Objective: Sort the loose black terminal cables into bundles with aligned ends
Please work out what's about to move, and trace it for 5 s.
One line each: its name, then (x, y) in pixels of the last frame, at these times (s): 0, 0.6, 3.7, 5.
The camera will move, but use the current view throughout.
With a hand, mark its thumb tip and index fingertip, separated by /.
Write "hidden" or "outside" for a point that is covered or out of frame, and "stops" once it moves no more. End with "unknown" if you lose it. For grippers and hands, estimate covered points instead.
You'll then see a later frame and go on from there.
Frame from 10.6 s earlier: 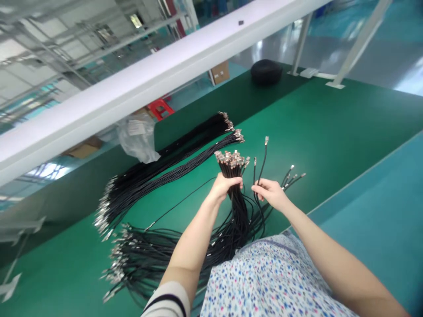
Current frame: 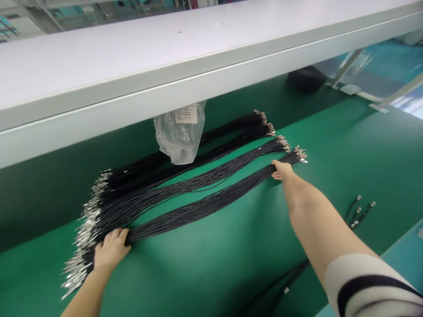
large bundle of black terminal cables: (202, 207) (207, 208) (120, 316) hidden
small bunch of black terminal cables: (301, 269) (301, 269) (191, 299) hidden
left hand: (126, 242)/(128, 230) (157, 233)/(161, 216) outside unknown

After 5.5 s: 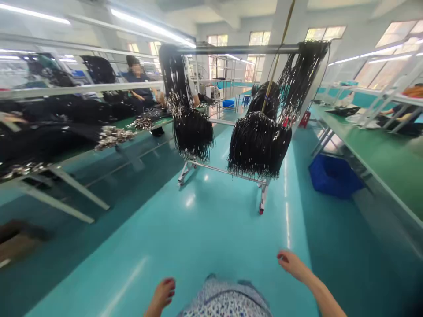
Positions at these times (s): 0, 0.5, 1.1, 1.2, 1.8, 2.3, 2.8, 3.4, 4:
single black terminal cable: hidden hidden (233, 100) (234, 102) (218, 79) (228, 109) hidden hidden hidden
thick bunch of looped black cables with white tags: (246, 145) (246, 145) (246, 145) (246, 145) (246, 145) (246, 145) (249, 142) (241, 134) (227, 132)
right hand: (281, 259)/(278, 260) (256, 174)/(256, 177) (234, 123)/(234, 126) (233, 122)/(232, 124) (230, 112)/(232, 114) (226, 109)/(229, 110) (234, 116)/(240, 115) (235, 101)/(238, 99) (242, 108)/(245, 109)

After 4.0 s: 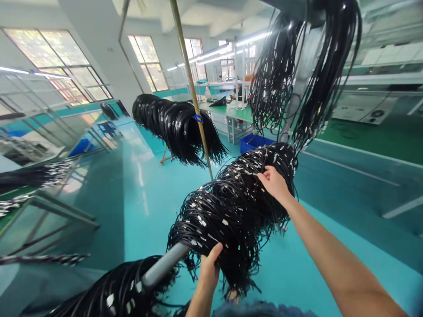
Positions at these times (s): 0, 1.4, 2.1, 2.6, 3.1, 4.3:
thick bunch of looped black cables with white tags: (215, 225) (205, 240) (202, 239) (203, 245) (204, 252) (204, 252)
left hand: (221, 242)/(219, 234) (202, 263)/(204, 250) (204, 266)/(206, 249) unknown
right hand: (257, 175)/(260, 170) (221, 204)/(217, 198) (242, 175)/(255, 169) (231, 173)/(226, 165) (231, 195)/(233, 199) (241, 217)/(235, 215)

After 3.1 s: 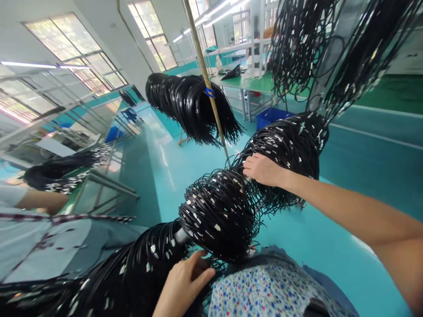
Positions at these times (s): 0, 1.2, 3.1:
thick bunch of looped black cables with white tags: (218, 214) (218, 214) (213, 221)
right hand: (247, 171)/(249, 175) (258, 193)/(252, 190) (243, 203)/(230, 197)

